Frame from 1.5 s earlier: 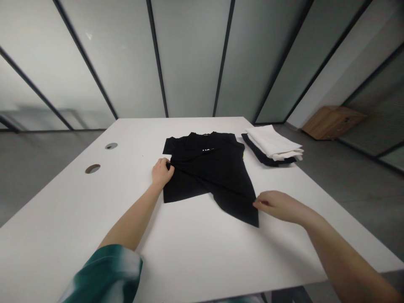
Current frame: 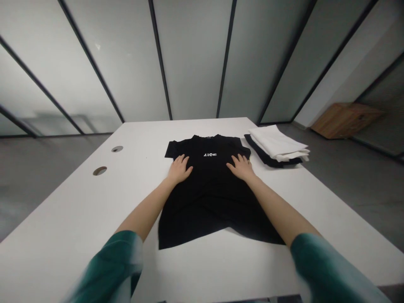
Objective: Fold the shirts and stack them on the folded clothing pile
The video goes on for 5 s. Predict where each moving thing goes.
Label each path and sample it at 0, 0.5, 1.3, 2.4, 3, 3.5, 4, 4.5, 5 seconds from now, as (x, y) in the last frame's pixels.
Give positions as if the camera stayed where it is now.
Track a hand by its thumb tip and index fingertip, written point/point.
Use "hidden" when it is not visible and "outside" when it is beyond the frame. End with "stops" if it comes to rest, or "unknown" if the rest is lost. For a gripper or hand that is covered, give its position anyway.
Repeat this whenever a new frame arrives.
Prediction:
black printed T-shirt: (210, 183) (205, 184) (206, 192) stops
left hand: (191, 167)/(188, 159) (187, 168)/(181, 160) (170, 163)/(166, 159) (152, 160)/(153, 157) (185, 167)/(181, 161) (186, 168)/(183, 161) (187, 169)/(184, 161) (161, 161)/(153, 158) unknown
right hand: (228, 164)/(232, 157) (218, 164)/(223, 157) (231, 162)/(233, 157) (250, 155)/(248, 155) (213, 157)/(210, 154) (215, 165)/(220, 158) (233, 160)/(230, 159) (231, 162)/(229, 161) (231, 163)/(229, 161)

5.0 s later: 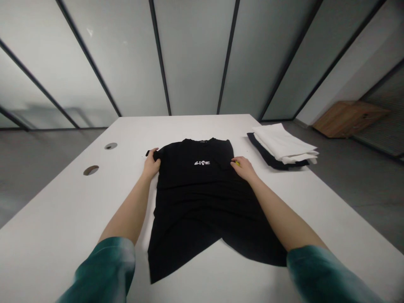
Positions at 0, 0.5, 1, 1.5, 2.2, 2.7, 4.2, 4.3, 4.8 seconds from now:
black printed T-shirt: (204, 193) (204, 192) (204, 192) (203, 197) (204, 183) (204, 183) (204, 184) (205, 183) (202, 156)
right hand: (232, 163)/(230, 161) (231, 162)/(229, 161) (232, 161)/(230, 159) (224, 141)/(224, 146) (225, 162)/(228, 153) (224, 173)/(228, 162) (250, 204)/(249, 197) (255, 211)/(249, 198) (250, 139)/(240, 134)

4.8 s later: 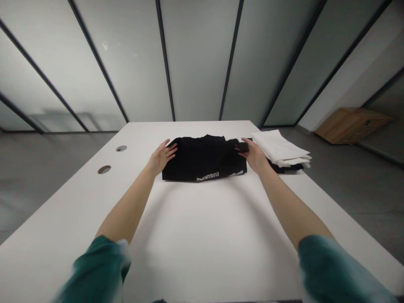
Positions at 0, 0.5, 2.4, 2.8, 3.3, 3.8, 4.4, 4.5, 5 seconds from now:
black printed T-shirt: (204, 159) (203, 159) (202, 167) (202, 167) (201, 165) (202, 166) (205, 170) stops
left hand: (167, 146)/(173, 142) (172, 173)/(165, 177) unknown
right hand: (248, 144)/(239, 140) (239, 171)/(241, 170) (224, 152)/(229, 144) (231, 171)/(234, 164) (241, 179)/(243, 181) (242, 178)/(246, 183) (254, 172)/(257, 173) (253, 172)/(255, 175) (217, 195)/(212, 188)

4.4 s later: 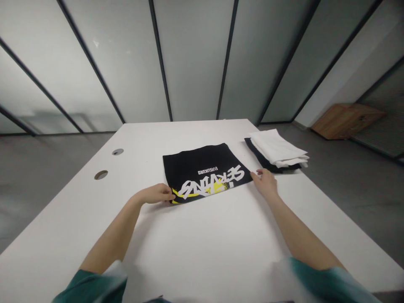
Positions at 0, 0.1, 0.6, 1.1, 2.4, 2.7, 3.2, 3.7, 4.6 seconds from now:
left hand: (176, 195)/(168, 199) (178, 178)/(171, 183) (203, 152)/(199, 147) (200, 151)/(198, 152) (171, 171)/(169, 167) (176, 171)/(173, 166) (185, 180)/(179, 167) (178, 182)/(180, 168) (178, 166)/(178, 169)
right hand: (253, 172)/(255, 173) (251, 173)/(253, 176) (216, 198)/(211, 190) (220, 188)/(214, 187) (239, 185)/(237, 180) (231, 171)/(229, 168) (227, 174)/(225, 167) (226, 174)/(224, 171) (223, 168)/(222, 164)

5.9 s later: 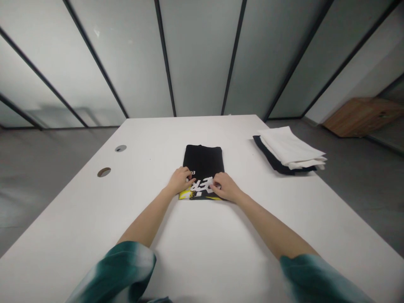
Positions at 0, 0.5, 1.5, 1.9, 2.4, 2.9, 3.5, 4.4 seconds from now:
left hand: (195, 179)/(191, 180) (203, 195)/(195, 187) (184, 187)/(186, 190) (188, 154)/(188, 157) (199, 170)/(198, 160) (193, 169)/(193, 162) (182, 161)/(184, 160) (183, 161)/(184, 161)
right hand: (210, 186)/(213, 187) (207, 195)/(206, 190) (233, 188)/(227, 190) (222, 156)/(221, 156) (208, 168)/(207, 158) (214, 170)/(214, 162) (218, 167)/(223, 166) (218, 159)/(218, 160)

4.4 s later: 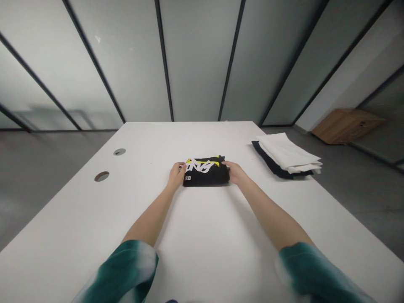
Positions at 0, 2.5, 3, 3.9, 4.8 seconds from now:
black printed T-shirt: (206, 171) hidden (289, 149) stops
left hand: (184, 165)/(185, 165) (185, 168)/(184, 166) (184, 167)/(184, 166) (185, 168)/(185, 166) (195, 177)/(188, 167)

